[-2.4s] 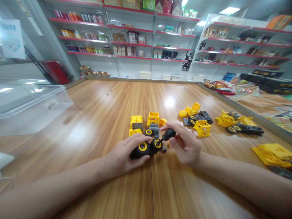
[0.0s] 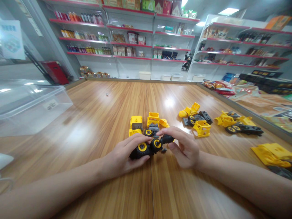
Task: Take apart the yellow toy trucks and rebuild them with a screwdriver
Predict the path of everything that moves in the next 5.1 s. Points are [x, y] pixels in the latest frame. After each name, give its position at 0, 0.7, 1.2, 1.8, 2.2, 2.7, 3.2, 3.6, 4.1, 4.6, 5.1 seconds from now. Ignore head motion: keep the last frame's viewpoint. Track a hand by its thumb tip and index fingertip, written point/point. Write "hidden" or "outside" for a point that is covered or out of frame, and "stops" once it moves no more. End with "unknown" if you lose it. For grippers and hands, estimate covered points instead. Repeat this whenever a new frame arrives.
black toy truck chassis: [145, 150] [144, 149] [145, 151] [135, 135] [124, 132] [122, 141] [129, 153] [121, 179] [131, 154] [123, 164] [130, 170]
black screwdriver: [166, 139] [167, 138] [170, 133] [167, 148] hidden hidden hidden hidden hidden hidden hidden
small black wheel with yellow hub: [148, 133] [148, 133] [148, 133] [148, 133] [148, 133] [149, 137] [151, 138] [156, 140] [157, 139] [156, 168] [156, 152]
left hand: [145, 157]/[152, 141] [145, 155]/[151, 140] [144, 158]/[151, 141] [132, 129]/[132, 134] [124, 126]/[133, 126] [126, 130]/[141, 125] [135, 133]/[148, 136] [138, 153]/[151, 170] [132, 132]/[148, 143] [128, 146]/[142, 154] [132, 156]/[145, 156]
right hand: [170, 146]/[164, 132] [165, 144]/[166, 134] [173, 136]/[173, 129] [163, 151]/[160, 148] [162, 148]/[149, 141] [161, 148]/[150, 143] [158, 147]/[152, 140] [156, 146]/[159, 144] [156, 144]/[157, 137] [159, 180]/[151, 165] [157, 159]/[151, 148]

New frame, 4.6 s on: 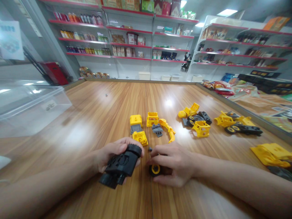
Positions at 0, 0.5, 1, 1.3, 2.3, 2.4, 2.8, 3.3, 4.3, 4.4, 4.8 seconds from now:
black toy truck chassis: [121, 165] [129, 171] [146, 167] [147, 166] [147, 167] [147, 167] [141, 169] [138, 172] stops
black screwdriver: hidden hidden [174, 150] [172, 152] [172, 151] [173, 153] [174, 157] [172, 156] [167, 152] [170, 150] [167, 153]
small black wheel with yellow hub: [155, 169] [155, 152] [160, 147] [156, 150] [151, 151] [150, 151] [145, 152] [144, 155] [147, 156] stops
small gray screw: hidden hidden hidden hidden hidden hidden hidden [153, 159] [149, 156] stops
left hand: [127, 147]/[141, 155] [130, 157]/[144, 157] [136, 166]/[139, 147] [137, 167]/[139, 148] [137, 169]/[151, 143] [136, 170]/[151, 144] [128, 166]/[151, 144] [138, 156]/[151, 153] [145, 154]/[150, 158] [144, 154]/[150, 158] [145, 153]/[152, 155]
right hand: [158, 181]/[150, 166] [156, 160]/[151, 149] [160, 157]/[158, 140] [157, 164]/[154, 144] [157, 165]/[155, 141] [159, 160]/[156, 147] [161, 163]/[160, 160] [157, 164]/[157, 162] [163, 157]/[159, 154] [165, 153]/[164, 154] [165, 164]/[174, 163]

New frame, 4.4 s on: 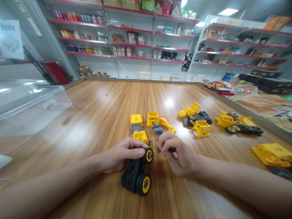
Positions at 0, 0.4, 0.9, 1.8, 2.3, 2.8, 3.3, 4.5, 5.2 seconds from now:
black toy truck chassis: [136, 172] [137, 170] [137, 163] [135, 156] stops
black screwdriver: [171, 150] [168, 152] [166, 146] [161, 133] [158, 138] [158, 136] [160, 141] [162, 139] [161, 142]
small black wheel with yellow hub: [148, 156] [149, 154] [148, 148] [145, 141] stops
small gray screw: [150, 156] [150, 154] [150, 148] [146, 140] stops
left hand: [145, 154]/[151, 157] [146, 152]/[152, 154] [146, 147]/[150, 149] [144, 138]/[144, 145] stops
right hand: [166, 153]/[165, 153] [166, 164]/[175, 163] [165, 155]/[162, 144] [166, 137]/[161, 128] [166, 140]/[155, 131] [167, 139]/[158, 127] [162, 144]/[155, 140] [160, 143]/[160, 136] [160, 147]/[159, 138]

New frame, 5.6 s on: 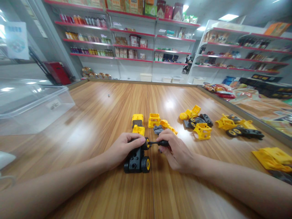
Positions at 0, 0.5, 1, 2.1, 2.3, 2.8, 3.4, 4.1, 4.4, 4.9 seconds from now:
black toy truck chassis: [136, 158] [136, 158] [136, 158] [136, 159] [136, 159] [136, 161] [136, 162] [149, 158] [147, 160] [148, 164]
black screwdriver: [162, 143] [161, 143] [162, 143] [160, 144] [160, 145] [162, 149] [162, 149] [170, 146] [168, 136] [165, 123]
small black wheel with yellow hub: [146, 144] [147, 144] [147, 144] [147, 144] [147, 145] [147, 146] [147, 147] [158, 155] [158, 163] [157, 177]
left hand: [145, 140]/[146, 147] [146, 141]/[146, 148] [146, 141]/[147, 147] [147, 142]/[148, 147] [146, 142]/[147, 147] [148, 144]/[149, 147] [148, 145]/[150, 146] [146, 144]/[150, 133] [145, 148]/[146, 146] [143, 146]/[136, 157]
right hand: [162, 148]/[158, 141] [163, 146]/[157, 142] [162, 147]/[158, 143] [162, 147]/[156, 144] [161, 150]/[154, 146] [159, 153]/[154, 148] [159, 153]/[155, 149] [165, 150]/[162, 144] [156, 177]/[151, 160] [162, 126]/[158, 122]

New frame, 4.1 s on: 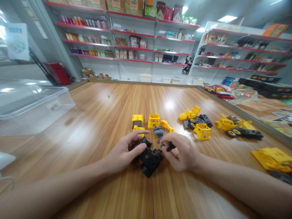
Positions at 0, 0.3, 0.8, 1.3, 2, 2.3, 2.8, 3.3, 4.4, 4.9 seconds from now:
black toy truck chassis: [149, 158] [147, 161] [148, 164] stops
black screwdriver: [169, 147] [167, 137] [165, 124] [164, 120] hidden hidden hidden [158, 139] [162, 148] [164, 151]
small black wheel with yellow hub: [158, 155] [157, 163] [157, 178] stops
yellow toy truck cab: [154, 121] [154, 121] [154, 121] [156, 114] [136, 128] [136, 128] [135, 128] [134, 127] [143, 139] [143, 139]
left hand: [146, 144]/[150, 134] [144, 148]/[146, 146] [143, 147]/[136, 158] [140, 142]/[143, 137] [141, 135]/[137, 125] [141, 135]/[137, 124] [140, 134]/[137, 125] [138, 131]/[133, 121] [145, 148]/[143, 142] [143, 149]/[139, 148]
right hand: [165, 151]/[161, 145] [156, 177]/[151, 160] [162, 126]/[158, 123] [161, 119]/[159, 119] [154, 132]/[164, 126] [153, 135]/[164, 132] [155, 135]/[160, 131] [156, 136]/[152, 128] [151, 157]/[152, 141] [156, 150]/[153, 147]

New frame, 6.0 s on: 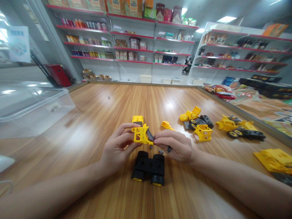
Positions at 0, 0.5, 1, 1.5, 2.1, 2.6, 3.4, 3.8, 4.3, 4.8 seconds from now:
black screwdriver: [169, 149] [168, 152] [165, 153] [161, 147] [160, 147] hidden hidden [164, 129] [163, 130] hidden
yellow toy truck cab: [141, 135] [142, 134] [148, 143] [148, 141] [149, 144] [145, 144] [139, 136] [132, 129] [125, 123] [125, 123]
gray plastic seat insert: [150, 135] [148, 134] [150, 148] [150, 144] [151, 146] [147, 145] [141, 138] [134, 130] [127, 121] [127, 122]
left hand: [140, 142]/[143, 141] [141, 142]/[145, 139] [141, 148]/[146, 149] [143, 146]/[144, 144] [142, 146]/[147, 131] [145, 154]/[146, 129] [139, 140]/[141, 126] [137, 134]/[136, 123] [130, 126]/[130, 124] [131, 126]/[131, 123]
right hand: [161, 145]/[154, 144] [160, 146]/[149, 143] [159, 149]/[154, 142] [156, 145]/[154, 138] [156, 149]/[156, 145] [154, 147]/[155, 146] [156, 143]/[150, 144] [165, 131]/[158, 126] [163, 130]/[158, 128] [156, 137]/[161, 135]

